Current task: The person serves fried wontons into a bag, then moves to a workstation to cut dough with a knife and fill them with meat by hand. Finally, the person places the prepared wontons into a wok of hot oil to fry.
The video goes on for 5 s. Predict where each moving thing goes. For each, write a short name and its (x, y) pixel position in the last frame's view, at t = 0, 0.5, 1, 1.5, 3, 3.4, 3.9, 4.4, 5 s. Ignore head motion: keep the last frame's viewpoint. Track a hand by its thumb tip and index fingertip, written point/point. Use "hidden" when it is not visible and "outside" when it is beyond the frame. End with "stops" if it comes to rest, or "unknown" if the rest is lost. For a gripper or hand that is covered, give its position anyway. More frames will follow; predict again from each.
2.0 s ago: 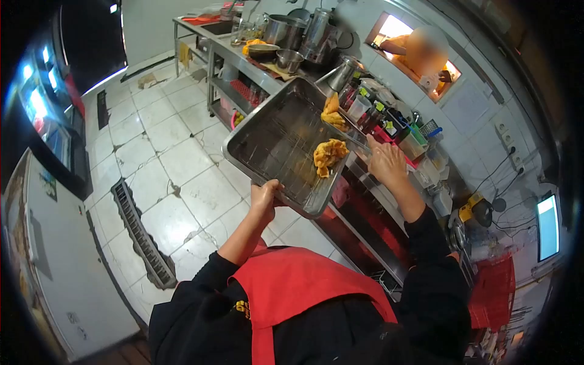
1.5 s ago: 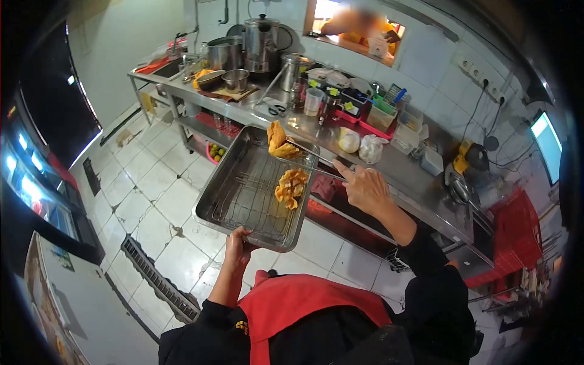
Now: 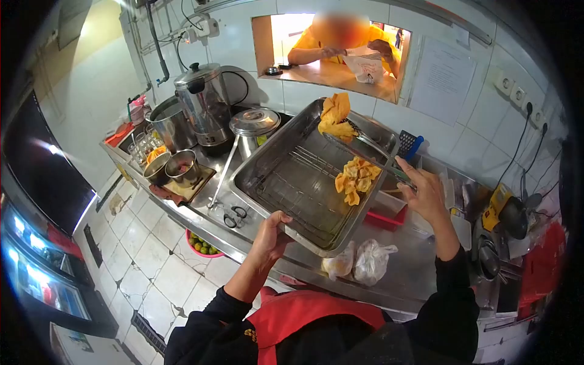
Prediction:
steel tray with wire rack: (315, 175) (332, 147) (310, 132) (283, 114) (278, 106) (280, 107) (282, 107) (283, 108) (312, 143)
metal tongs: (376, 153) (391, 138) (375, 126) (367, 110) (367, 47) (367, 50) (361, 54) (358, 51) (373, 113)
fried wonton: (337, 117) (361, 101) (349, 94) (339, 84) (343, 47) (345, 50) (346, 54) hidden hidden
crinkled fried wonton: (357, 179) (380, 87) (252, 42) (227, 71) (260, 85) (260, 86) (258, 84) (261, 85) (277, 75)
left hand: (287, 217)/(290, 216) (301, 184)/(306, 180) (289, 165)/(291, 166) (278, 148)/(282, 149) (290, 137)/(290, 139) (289, 138)/(291, 141) (289, 138)/(292, 140) (290, 140)/(294, 142) (280, 171)/(285, 171)
right hand: (403, 188)/(400, 157) (415, 170)/(414, 141) (398, 158)/(396, 131) (392, 135)/(385, 109) (394, 43)/(377, 33) (393, 47)/(379, 39) (381, 48)/(375, 45) (374, 44)/(371, 38) (416, 126)/(402, 102)

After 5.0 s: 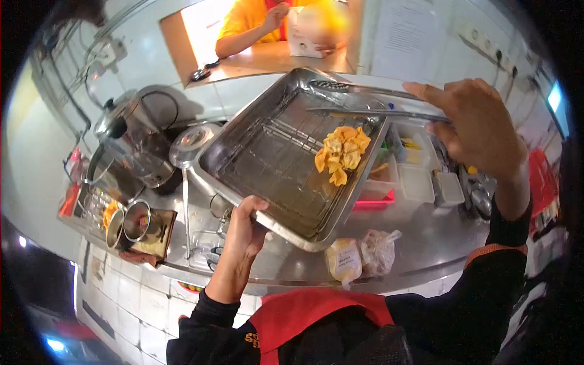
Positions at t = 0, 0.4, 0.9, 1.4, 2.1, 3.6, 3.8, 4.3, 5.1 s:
steel tray with wire rack: (292, 157) (395, 195) outside hidden hidden hidden hidden hidden hidden
metal tongs: (379, 100) (475, 209) outside hidden hidden hidden hidden hidden hidden
crinkled fried wonton: (342, 152) (413, 210) outside hidden hidden hidden hidden hidden hidden
left hand: (260, 203)/(265, 200) (316, 230)/(314, 229) (377, 352)/(396, 336) outside unknown
right hand: (442, 112)/(420, 81) (495, 256)/(505, 226) outside unknown

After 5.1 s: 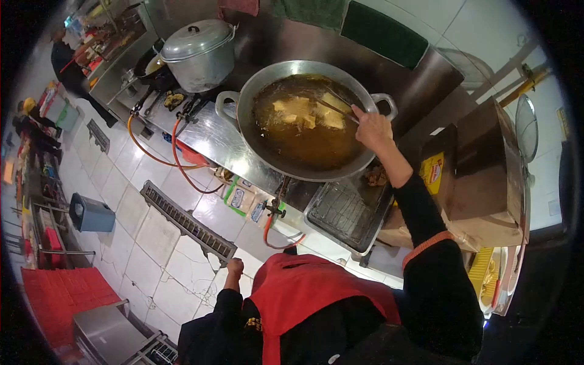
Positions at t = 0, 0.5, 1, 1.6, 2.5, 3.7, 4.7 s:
metal tongs: (339, 105) (382, 201) (400, 223) hidden hidden hidden hidden
red-handled knife: (497, 278) (497, 278) (497, 278) (497, 278) (506, 274) (499, 288) (513, 283)
yellow meat-filled wonton: hidden hidden hidden hidden hidden (507, 271) (511, 284)
pale yellow wonton cluster: (308, 111) (326, 121) stops
left hand: (241, 259)/(242, 258) (271, 277)/(269, 273) (380, 266)/(374, 256) (426, 272)/(430, 269) (481, 272)/(481, 271) (512, 262)/(513, 261) (515, 285)/(514, 277)
right hand: (361, 129)/(355, 106) (381, 229)/(393, 213) (392, 255)/(400, 231) (458, 304)/(461, 286) (503, 288)/(508, 277) (494, 304)/(496, 305) (506, 293)/(508, 294)

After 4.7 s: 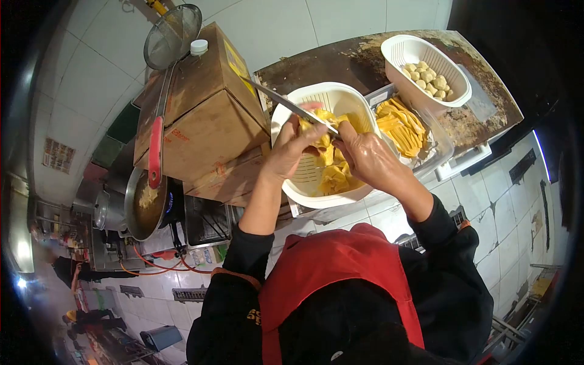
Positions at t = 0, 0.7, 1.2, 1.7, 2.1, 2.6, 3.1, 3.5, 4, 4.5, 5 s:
red-handled knife: (319, 122) (336, 147) (348, 147) (328, 149) (305, 134) (322, 140) (339, 130) stops
yellow meat-filled wonton: (315, 130) (319, 138) (285, 121) (287, 120) (289, 123) (303, 133) (300, 147) (320, 161) (358, 144) (362, 136) (346, 142)
yellow wonton wrapper: hidden hidden hidden hidden hidden hidden hidden hidden (405, 108) (344, 105) (321, 125)
left hand: (311, 124)/(320, 111) (318, 151)/(323, 121) (281, 127)/(282, 104) (266, 118)/(276, 103) (264, 124)/(275, 103) (302, 136)/(304, 123) (296, 140)/(305, 133) (319, 162)/(322, 141) (352, 150)/(369, 125) (357, 126)/(365, 115) (340, 128)/(350, 118)
right hand: (343, 145)/(350, 140) (359, 167)/(365, 159) (367, 172)/(376, 167) (345, 172)/(351, 164) (327, 157)/(329, 148) (339, 159)/(345, 149) (348, 133)/(343, 119) (394, 109)/(392, 105) (405, 85)/(408, 91) (362, 101)/(345, 86) (343, 138)/(320, 97)

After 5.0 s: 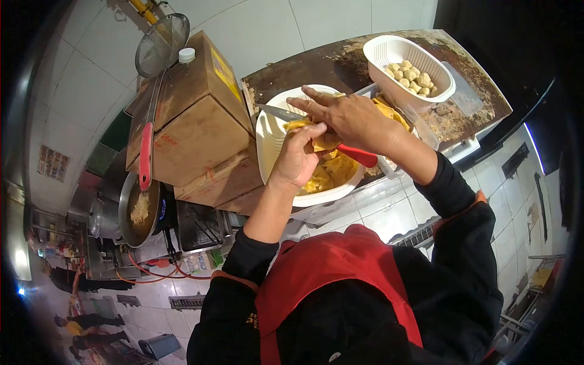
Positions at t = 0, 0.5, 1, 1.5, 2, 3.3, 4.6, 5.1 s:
yellow meat-filled wonton: (324, 140) (320, 123) (339, 126) (349, 129) (328, 124) (325, 131) (154, 246) (141, 260)
yellow wonton wrapper: (299, 124) (285, 117) (300, 126) (318, 130) (313, 155) (333, 162) (171, 261) (157, 273)
yellow wonton wrapper: hidden hidden hidden hidden (366, 114) (326, 103) (148, 251) (136, 267)
left hand: (317, 126)/(327, 117) (309, 117)/(320, 103) (326, 125)/(329, 103) (328, 125)/(335, 101) (314, 117)/(330, 113) (321, 134)/(319, 113) (155, 250)/(154, 240) (140, 263)/(137, 248)
right hand: (321, 136)/(297, 98) (339, 118)/(329, 91) (343, 130)/(332, 100) (349, 127)/(344, 106) (373, 108)/(366, 102) (323, 123)/(318, 106) (160, 246)/(156, 245) (144, 259)/(139, 253)

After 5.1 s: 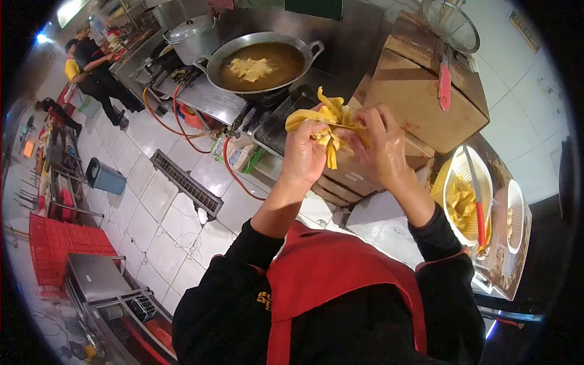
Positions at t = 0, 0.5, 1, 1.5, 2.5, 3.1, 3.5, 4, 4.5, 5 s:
yellow meat-filled wonton: (328, 123) (300, 119) (280, 126) (286, 125) (293, 112) (250, 100) (239, 102) (256, 81) (286, 76) (276, 69)
yellow wonton wrapper: (331, 155) (299, 147) (270, 151) (281, 150) (292, 124) (234, 109) (225, 112) (245, 88) hidden hidden
yellow wonton wrapper: (303, 118) (270, 119) (246, 125) (255, 123) (272, 99) (224, 90) (218, 93) (238, 72) hidden hidden
left hand: (319, 122)/(327, 105) (290, 119)/(290, 101) (267, 125)/(267, 107) (279, 124)/(274, 106) (294, 100)/(296, 94) (233, 89)/(238, 87) (227, 94)/(231, 95) (216, 84)/(216, 82) (192, 179)/(193, 182) (192, 198)/(193, 200)
right hand: (348, 130)/(356, 120) (312, 139)/(313, 124) (279, 126)/(287, 128) (289, 125)/(301, 106) (296, 109)/(298, 102) (238, 97)/(245, 90) (233, 95)/(236, 83) (248, 74)/(255, 65) (288, 63)/(288, 58) (293, 154)/(306, 133)

